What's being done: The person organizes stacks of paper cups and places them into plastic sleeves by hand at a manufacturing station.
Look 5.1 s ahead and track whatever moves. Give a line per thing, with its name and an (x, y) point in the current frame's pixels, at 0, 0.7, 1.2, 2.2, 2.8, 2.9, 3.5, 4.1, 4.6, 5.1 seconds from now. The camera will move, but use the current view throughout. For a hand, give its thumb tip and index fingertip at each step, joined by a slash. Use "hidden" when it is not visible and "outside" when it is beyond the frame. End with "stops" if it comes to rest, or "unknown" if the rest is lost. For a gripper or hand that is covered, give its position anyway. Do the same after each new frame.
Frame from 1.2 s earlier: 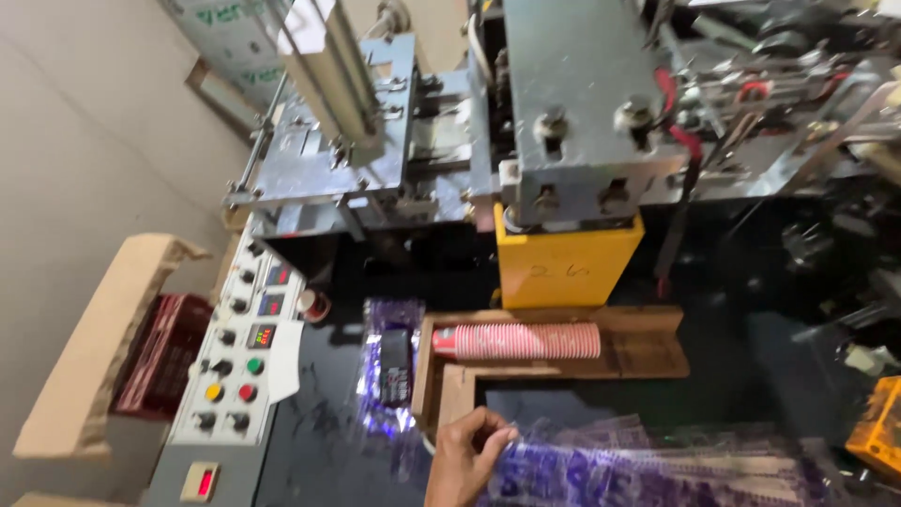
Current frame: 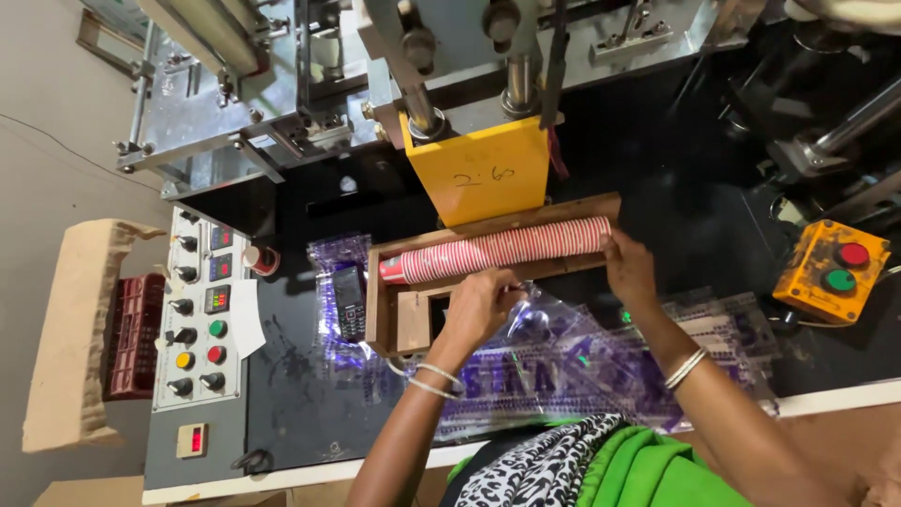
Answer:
long stack of red paper cups: (486, 252) (486, 252) (486, 252) (551, 361) (555, 366) (550, 356) (498, 337) (519, 437) (524, 498) (513, 458)
short stack of red paper cups: hidden (591, 231) (650, 282) (601, 331) stops
clear purple-printed plastic sleeve: (570, 338) (570, 318) (550, 373) (460, 316) (506, 293) (522, 318) (477, 381) outside outside outside
left hand: (519, 295)/(516, 290) (545, 276)/(556, 264) (429, 334)/(428, 340) (448, 287)/(439, 288) (506, 387)/(516, 381) (527, 432)/(538, 424) outside outside outside outside
right hand: (604, 237)/(607, 230) (594, 249)/(590, 215) (643, 297)/(643, 261) (530, 319)/(502, 283) (551, 322)/(547, 312) (586, 359)/(584, 342) (595, 469)/(572, 435) (537, 491)/(520, 465) outside (513, 455)/(490, 448)

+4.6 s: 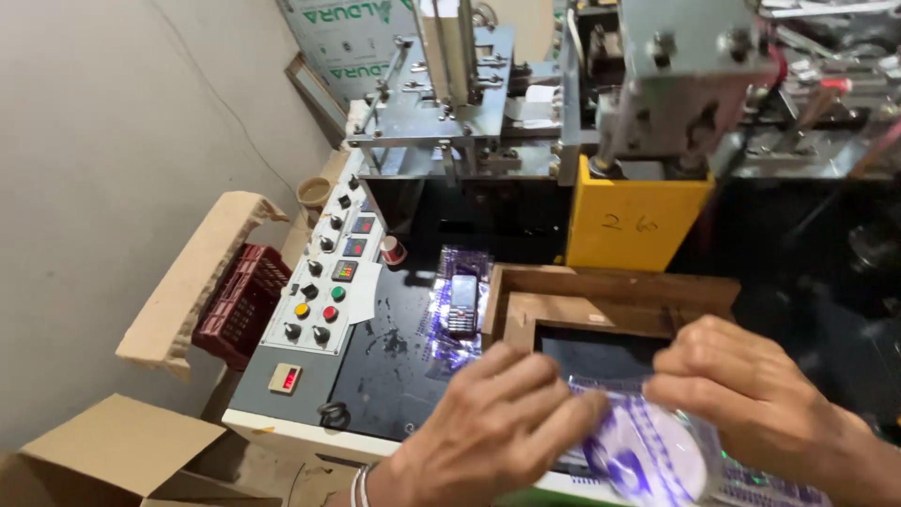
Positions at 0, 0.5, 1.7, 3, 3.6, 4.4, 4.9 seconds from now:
long stack of red paper cups: (648, 451) (624, 431) (691, 322) (644, 381) (637, 441) (484, 334) (396, 360)
short stack of red paper cups: (722, 360) (722, 360) (722, 360) (722, 360) (722, 360) (684, 372) (583, 313)
clear purple-printed plastic sleeve: (641, 445) (626, 430) (676, 310) (643, 382) (635, 440) (485, 334) (396, 358)
left hand: (592, 418)/(607, 384) (559, 485)/(554, 485) (470, 216)/(496, 261) (621, 370)/(601, 365) (620, 423)/(638, 399) (510, 390)/(510, 361) (424, 384)/(416, 354)
right hand: (665, 409)/(658, 384) (666, 387)/(649, 375) (579, 225)/(586, 219) (610, 432)/(621, 339) (685, 465)/(675, 421) (682, 400)/(674, 360) (602, 334)/(636, 311)

